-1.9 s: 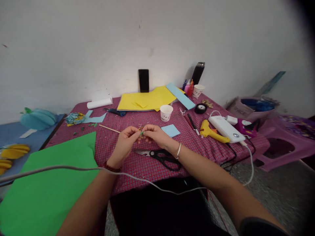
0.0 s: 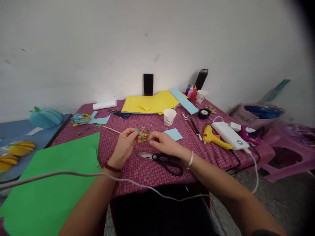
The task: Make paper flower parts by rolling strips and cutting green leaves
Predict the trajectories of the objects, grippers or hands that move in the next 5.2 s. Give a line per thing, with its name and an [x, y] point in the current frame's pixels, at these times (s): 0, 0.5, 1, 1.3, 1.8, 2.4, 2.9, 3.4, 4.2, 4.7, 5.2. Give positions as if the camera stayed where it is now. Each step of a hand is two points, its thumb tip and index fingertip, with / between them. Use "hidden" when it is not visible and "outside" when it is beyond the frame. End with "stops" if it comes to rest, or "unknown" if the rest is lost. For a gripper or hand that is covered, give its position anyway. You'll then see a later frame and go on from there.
black-handled scissors: [161, 160] [160, 156] [159, 135] [143, 138] [143, 140] [144, 141] stops
small green paper leaf: [138, 131] [134, 127] [131, 127] [125, 125] [128, 127] [129, 128] stops
left hand: [139, 131]/[137, 132] [138, 130]/[133, 129] [132, 128]/[131, 130] [127, 126]/[126, 130] [128, 129]/[127, 131] [130, 128]/[128, 131] [130, 128]/[129, 131] [131, 128]/[129, 131] stops
right hand: [151, 143]/[150, 144] [173, 162]/[161, 154] [160, 142]/[154, 132] [145, 145]/[140, 135] [145, 147]/[139, 137] [146, 147]/[140, 139] stops

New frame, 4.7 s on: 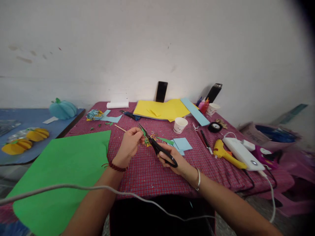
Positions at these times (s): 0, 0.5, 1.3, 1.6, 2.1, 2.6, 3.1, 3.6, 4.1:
black-handled scissors: [157, 147] [157, 148] [157, 161] [159, 165] stops
small green paper leaf: [143, 131] [143, 132] [143, 132] [149, 135] [153, 135] [155, 139] [157, 138] [152, 125] [158, 124]
left hand: [145, 133]/[142, 135] [145, 134]/[142, 136] [144, 132]/[140, 137] [151, 138]/[149, 138] [154, 138]/[152, 137] [157, 138]/[153, 142] [156, 134]/[152, 139] [152, 123]/[150, 126] [158, 122]/[155, 125]
right hand: [159, 154]/[152, 144] [158, 154]/[153, 145] [168, 168]/[159, 162] [157, 142]/[154, 147] [156, 136]/[156, 142] [158, 140]/[159, 143] [162, 136]/[162, 139] [182, 144]/[176, 137] [168, 139]/[170, 140]

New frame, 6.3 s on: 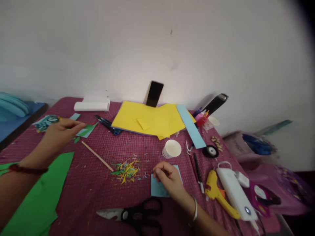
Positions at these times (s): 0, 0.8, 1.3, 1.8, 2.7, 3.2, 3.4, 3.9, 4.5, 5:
small green paper leaf: hidden [150, 183] [133, 172] [125, 171] [118, 167] [114, 165] [114, 166] [109, 161] [112, 164] [119, 168]
stack of light blue paper squares: [173, 176] [173, 176] [173, 176] [169, 178] [167, 179] [176, 185] [170, 179] [139, 154] [118, 151] [122, 150]
left hand: [89, 127]/[88, 128] [150, 180]/[149, 180] [133, 174]/[129, 176] [125, 173]/[122, 175] [134, 187]/[131, 193] [114, 166]/[112, 168] [114, 166]/[112, 168] [109, 162]/[107, 167] [112, 163]/[112, 167] [118, 169]/[116, 171]
right hand: [156, 170]/[155, 175] [152, 181]/[156, 183] [160, 175]/[158, 176] [175, 181]/[169, 165] [169, 186]/[163, 166] [177, 184]/[176, 184] [175, 181]/[173, 182] [144, 155]/[137, 152] [117, 149]/[114, 148] unknown

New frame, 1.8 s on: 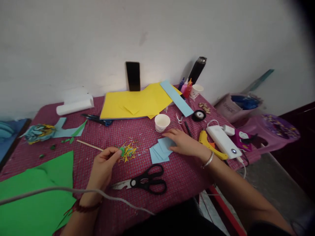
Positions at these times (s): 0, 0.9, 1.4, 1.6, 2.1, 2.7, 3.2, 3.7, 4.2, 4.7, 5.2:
small green paper leaf: [122, 151] [114, 150] [110, 149] [111, 150] [104, 147] [107, 148] [115, 150] [138, 147] [139, 150] [139, 154] [76, 143]
small green paper leaf: hidden hidden hidden hidden hidden hidden hidden hidden hidden [139, 154] [77, 143]
stack of light blue paper squares: [164, 147] [163, 149] [170, 149] [164, 146] [131, 134] [112, 139] [116, 136] stops
left hand: [122, 152]/[120, 155] [134, 161]/[132, 166] [110, 149]/[109, 153] [111, 150]/[109, 152] [104, 147]/[104, 152] [107, 147]/[109, 151] [114, 150]/[113, 153] [138, 146]/[135, 152] [136, 147]/[137, 151] [138, 153]/[140, 154] [78, 141]/[77, 142]
right hand: [170, 147]/[162, 137] [165, 153]/[156, 139] [170, 148]/[169, 147] [168, 146]/[166, 148] [135, 132]/[128, 132] [110, 136]/[107, 136] outside [139, 148]/[141, 146] [137, 152]/[143, 152] [140, 155]/[141, 156] [143, 149]/[140, 147]

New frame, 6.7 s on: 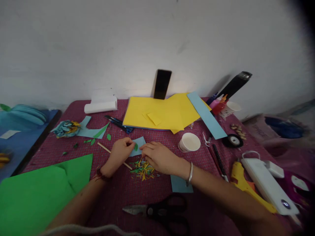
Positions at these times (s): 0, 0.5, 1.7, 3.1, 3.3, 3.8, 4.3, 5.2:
red pencil: [213, 158] [213, 158] [213, 158] [167, 147] [154, 138] [152, 141] stops
left hand: [135, 143]/[133, 147] [129, 149]/[130, 151] [135, 151]/[139, 150] [127, 156]/[136, 151] [128, 155]/[136, 150] [128, 156]/[137, 151] [128, 156]/[137, 152] [129, 156]/[136, 154]
right hand: [147, 157]/[143, 158] [146, 154]/[143, 155] [168, 165]/[162, 167] [167, 144]/[161, 150] [148, 135]/[145, 141] [144, 141]/[142, 143] [143, 141]/[141, 144] [145, 144]/[143, 147]

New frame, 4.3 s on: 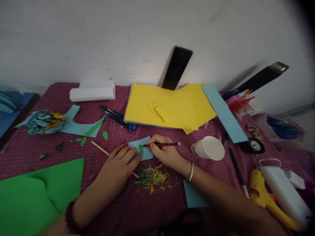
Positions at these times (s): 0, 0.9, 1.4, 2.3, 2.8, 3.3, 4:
left hand: [131, 162]/[141, 156] [132, 162]/[140, 159] [130, 162]/[142, 155] [138, 165]/[143, 156] [137, 164]/[142, 156] [139, 166]/[143, 156] [139, 169]/[142, 156]

